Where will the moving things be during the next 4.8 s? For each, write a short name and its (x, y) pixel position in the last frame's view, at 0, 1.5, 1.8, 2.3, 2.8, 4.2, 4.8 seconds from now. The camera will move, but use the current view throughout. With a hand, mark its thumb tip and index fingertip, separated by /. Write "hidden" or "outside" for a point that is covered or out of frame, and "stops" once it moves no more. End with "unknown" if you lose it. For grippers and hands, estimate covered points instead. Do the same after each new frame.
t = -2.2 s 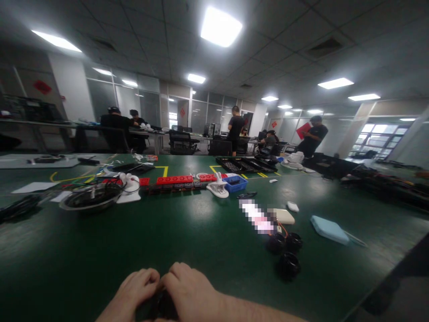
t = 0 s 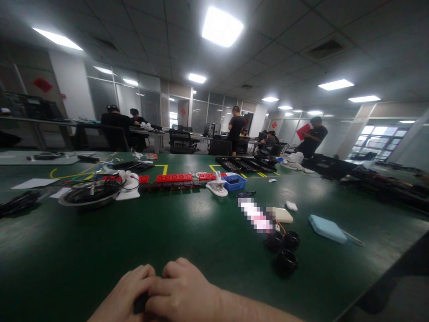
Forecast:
black round plastic part: (142, 302) (156, 288) (155, 287) (158, 288) (160, 294) (156, 300) (152, 300)
left hand: (154, 310)/(157, 303) (162, 299)/(157, 293) (161, 300)/(156, 295) (161, 304)/(158, 297) (163, 314)/(160, 300) (165, 316)/(160, 305) (161, 313)/(161, 302)
right hand: outside/(154, 311) (156, 315)/(175, 299) (156, 307)/(177, 291) (149, 317)/(177, 288) outside/(173, 287) outside/(163, 289) (154, 315)/(157, 290)

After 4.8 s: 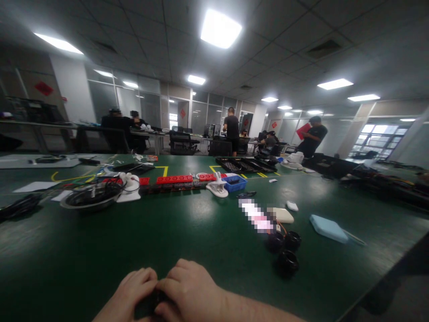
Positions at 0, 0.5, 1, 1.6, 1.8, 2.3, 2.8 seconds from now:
black round plastic part: (153, 302) (145, 307) (152, 296) (158, 288) (159, 287) (157, 289) (160, 292)
left hand: (163, 315)/(162, 304) (160, 316)/(161, 305) (158, 307)/(162, 299) (161, 303)/(160, 292) (163, 302)/(158, 292) (163, 304)/(160, 290) (163, 306)/(161, 295)
right hand: (156, 317)/(158, 292) outside/(156, 310) outside/(162, 321) (153, 317)/(173, 302) (157, 306)/(177, 296) (156, 301)/(176, 285) outside/(172, 285)

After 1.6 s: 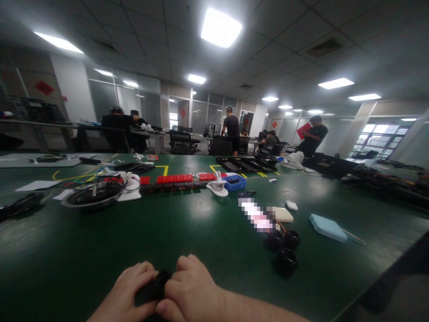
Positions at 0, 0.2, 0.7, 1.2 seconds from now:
right hand: (154, 313)/(174, 299) (158, 303)/(177, 293) (156, 298)/(177, 283) (144, 318)/(172, 282)

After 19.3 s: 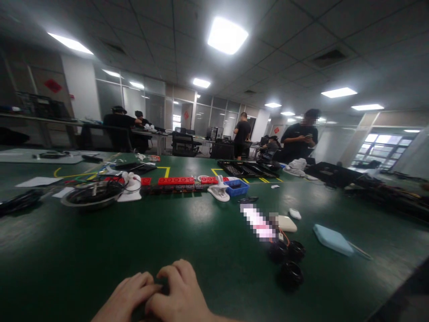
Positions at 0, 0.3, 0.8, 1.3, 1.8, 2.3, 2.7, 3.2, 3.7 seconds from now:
left hand: (155, 321)/(162, 302) (152, 316)/(161, 300) (160, 309)/(159, 299) (160, 310)/(158, 299) (163, 315)/(160, 306) stops
right hand: outside/(145, 306) outside/(148, 317) (152, 320)/(161, 304) (150, 316)/(168, 289) outside/(167, 285) (148, 318)/(165, 293) (148, 320)/(160, 288) (148, 321)/(161, 293) (152, 320)/(160, 293)

